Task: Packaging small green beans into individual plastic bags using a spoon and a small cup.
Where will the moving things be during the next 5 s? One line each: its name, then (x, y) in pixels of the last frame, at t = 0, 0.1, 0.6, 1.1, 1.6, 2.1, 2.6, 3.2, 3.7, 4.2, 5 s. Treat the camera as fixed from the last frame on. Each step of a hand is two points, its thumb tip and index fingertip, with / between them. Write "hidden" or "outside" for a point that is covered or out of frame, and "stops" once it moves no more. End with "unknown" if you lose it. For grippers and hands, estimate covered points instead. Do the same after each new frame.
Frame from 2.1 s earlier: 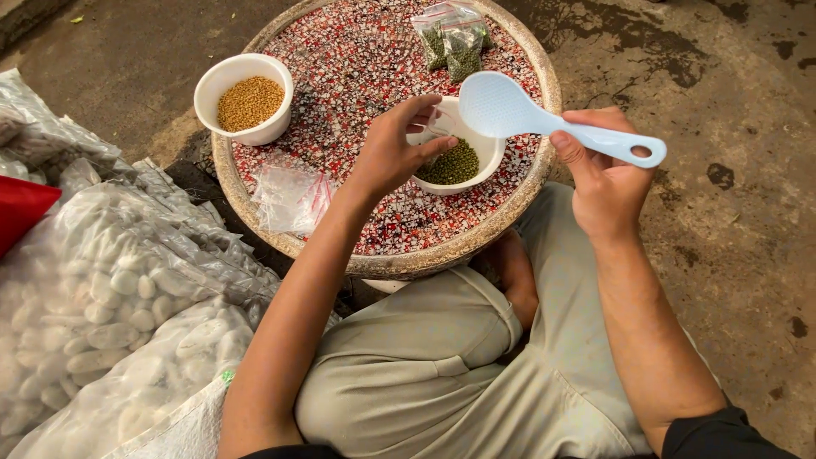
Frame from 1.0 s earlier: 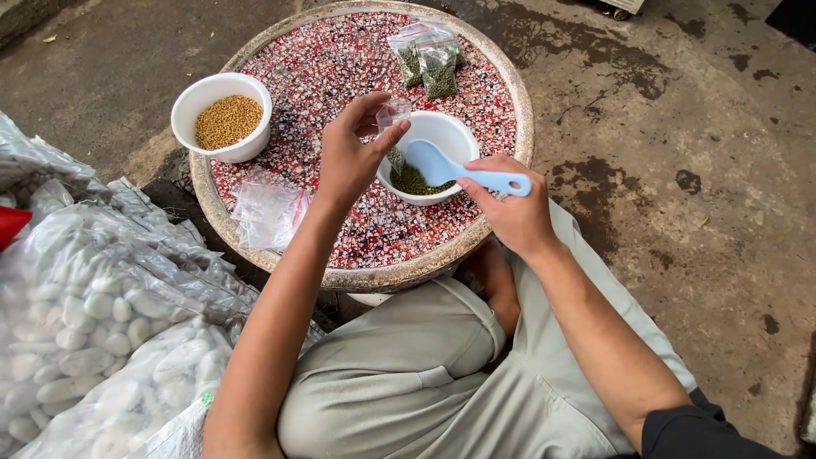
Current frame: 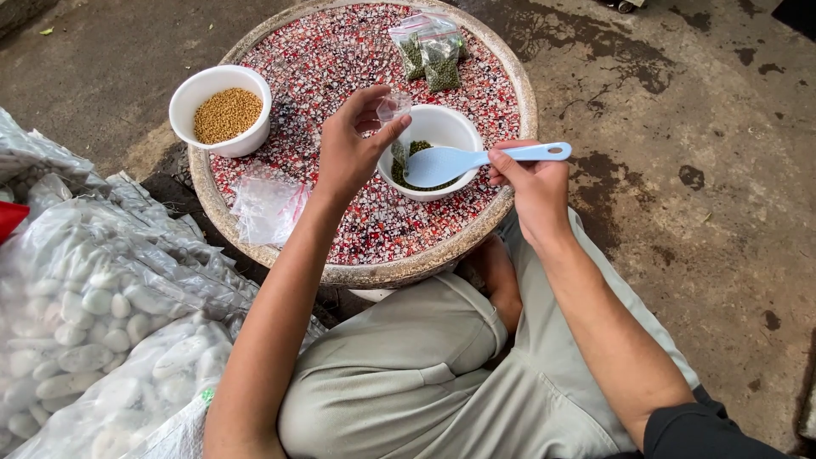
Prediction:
light blue plastic spoon: (479, 158) (486, 154) (527, 129) (518, 134) (475, 162) (490, 153) (530, 125) (527, 127) (514, 143) (482, 158) (471, 187)
small clear zip bag with green beans: (396, 126) (394, 123) (404, 136) (414, 140) (399, 124) (395, 121) (415, 134) (417, 140) (400, 129) (391, 118) (384, 116)
left hand: (412, 121)/(389, 91) (404, 117)/(386, 87) (416, 135)/(402, 99) (436, 154)/(425, 110) (412, 122)/(391, 85) (405, 115)/(386, 81) (430, 144)/(409, 105) (438, 155)/(426, 112) (411, 124)/(399, 95) (402, 110)/(384, 82) (399, 105)/(380, 77)
right hand: (489, 152)/(494, 148) (502, 152)/(502, 142) (555, 130)/(559, 120) (520, 148)/(532, 129) (481, 166)/(487, 153) (512, 150)/(511, 140) (555, 118)/(560, 115) (542, 129)/(557, 118) (518, 156)/(524, 139) (482, 169)/(488, 153) (481, 207)/(469, 191)

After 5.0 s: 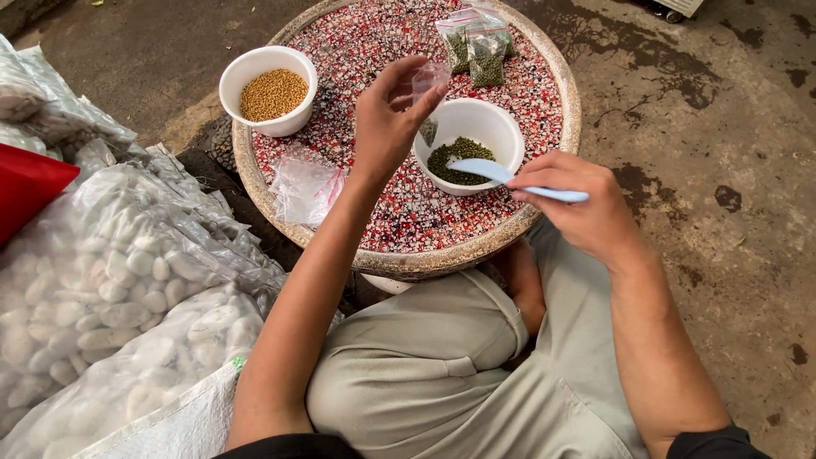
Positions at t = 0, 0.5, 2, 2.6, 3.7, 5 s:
light blue plastic spoon: (510, 180) (524, 150) (580, 119) (550, 142) (520, 153) (527, 148)
small clear zip bag with green beans: (428, 102) (430, 104) (458, 126) (441, 112) (438, 113) (439, 104)
left hand: (445, 92)/(428, 62) (448, 94)/(431, 61) (473, 134)/(467, 98) (450, 110)/(440, 81) (452, 109)/(434, 77) (454, 100)/(435, 65)
right hand: (517, 201)/(509, 183) (523, 159)/(532, 141) (603, 126)/(615, 116) (553, 151)/(564, 131) (518, 163)/(530, 146) (541, 150)/(545, 138)

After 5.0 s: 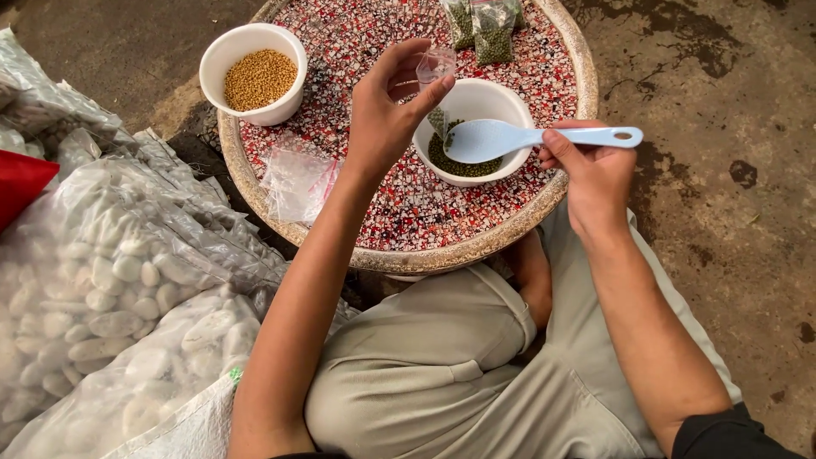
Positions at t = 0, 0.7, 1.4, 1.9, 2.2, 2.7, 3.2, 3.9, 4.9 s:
light blue plastic spoon: (533, 136) (582, 107) (511, 152) (501, 157) (523, 156) (530, 172) (530, 151) (564, 126) (585, 111)
small clear zip bag with green beans: (436, 89) (458, 113) (436, 102) (431, 95) (431, 94) (445, 124) (448, 118) (443, 100) (444, 110)
left hand: (453, 85)/(431, 44) (474, 135)/(467, 87) (456, 106)/(444, 69) (448, 86)/(427, 50) (447, 85)/(427, 51) (460, 116)/(450, 91) (462, 115)/(450, 74) (458, 102)/(442, 55) (458, 111)/(450, 71)
right hand: (548, 139)/(553, 124) (585, 121)/(606, 99) (517, 162)/(520, 148) (506, 172)/(500, 160) (533, 178)/(524, 163) (538, 195)/(525, 179) (538, 173)/(532, 155) (568, 133)/(578, 114) (617, 110)/(618, 96)

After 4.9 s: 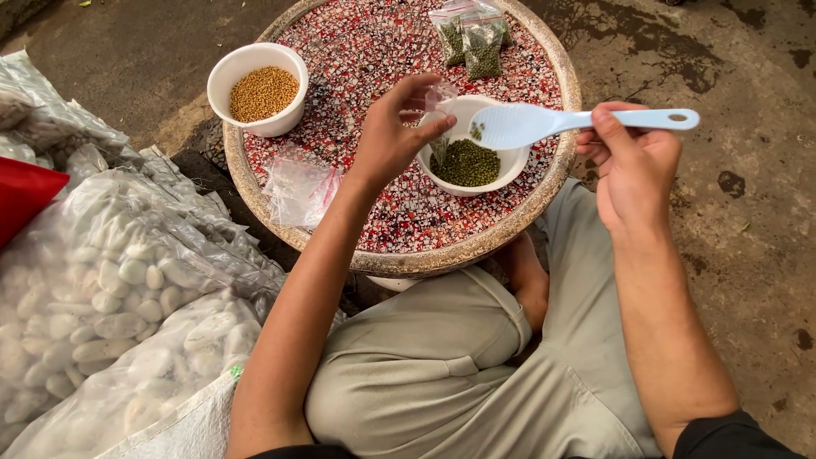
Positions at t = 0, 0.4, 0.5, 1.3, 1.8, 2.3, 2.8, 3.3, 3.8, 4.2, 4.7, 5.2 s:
light blue plastic spoon: (571, 120) (578, 110) (569, 118) (517, 159) (507, 158) (526, 147) (524, 147) (519, 150) (535, 141) (582, 112) (561, 132) (539, 146)
small clear zip bag with green beans: (440, 121) (457, 130) (458, 128) (428, 107) (429, 112) (431, 114) (432, 114) (430, 111) (428, 110) (451, 132) (441, 122) (436, 122)
left hand: (453, 122)/(444, 85) (469, 149)/(464, 104) (470, 149)/(464, 101) (445, 111)/(426, 71) (445, 115)/(429, 77) (448, 116)/(430, 78) (449, 117)/(431, 79) (446, 113)/(426, 75) (444, 112)/(423, 73) (465, 151)/(455, 105) (453, 125)/(441, 84) (452, 128)/(440, 88)
right hand: (600, 117)/(601, 105) (592, 120)/(605, 102) (575, 133)/(591, 110) (525, 171)/(525, 155) (511, 169)/(511, 155) (533, 146)/(538, 135) (539, 147)/(539, 134) (529, 151)/(531, 137) (563, 136)/(559, 126) (610, 114)/(616, 104) (559, 141)/(564, 130) (549, 150)/(552, 131)

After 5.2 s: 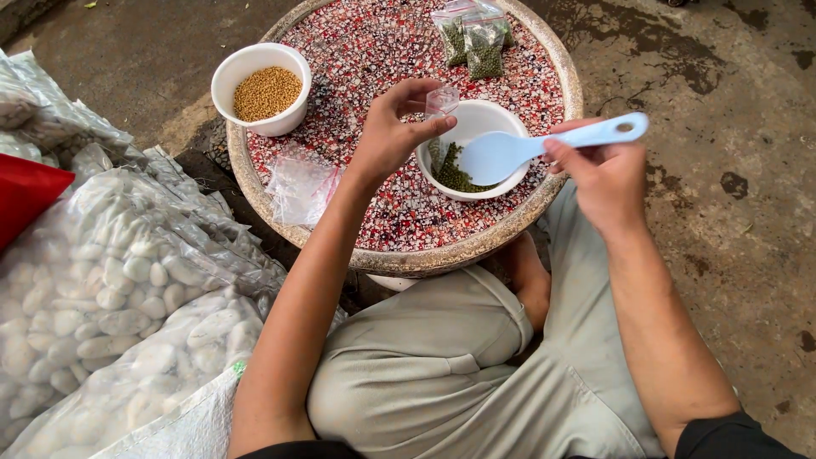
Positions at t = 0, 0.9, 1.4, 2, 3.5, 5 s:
light blue plastic spoon: (542, 144) (529, 151) (530, 149) (541, 143) (660, 176) (660, 176)
small clear zip bag with green beans: (440, 121) (442, 123) (442, 119) (438, 119) (453, 112) (542, 122)
left hand: (456, 127)/(444, 87) (455, 126)/(445, 88) (454, 121)/(440, 80) (452, 119)/(438, 80) (475, 100)/(453, 100) (538, 170)/(542, 137)
right hand: (552, 148)/(555, 130) (542, 148)/(542, 138) (537, 150)/(541, 137) (562, 140)/(565, 129) (555, 187)/(577, 212) (544, 157)/(551, 138)

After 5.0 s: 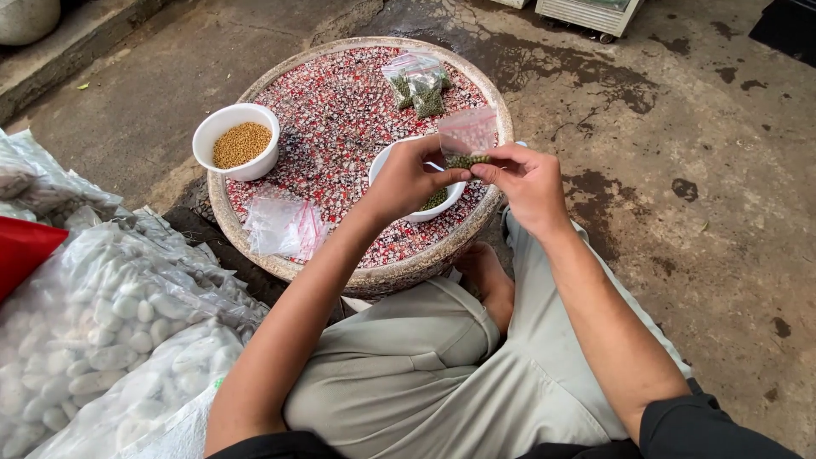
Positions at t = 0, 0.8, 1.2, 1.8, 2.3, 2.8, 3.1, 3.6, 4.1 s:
small clear zip bag with green beans: (467, 140) (464, 142) (465, 148) (465, 157) (460, 149) (462, 148) (461, 150) (465, 156) (480, 148)
left hand: (469, 180)/(468, 153) (466, 184)/(462, 153) (462, 187)/(460, 158) (458, 185)/(456, 162) (456, 179)/(458, 160) (452, 189)/(460, 157) (452, 191)/(458, 160) (454, 185)/(458, 161) (474, 168)/(455, 135)
right hand: (474, 169)/(479, 153) (468, 171)/(475, 157) (467, 177)/(475, 160) (461, 184)/(467, 157) (464, 180)/(470, 163) (456, 186)/(465, 163) (456, 188)/(464, 166) (463, 180)/(468, 165) (475, 164)/(480, 159)

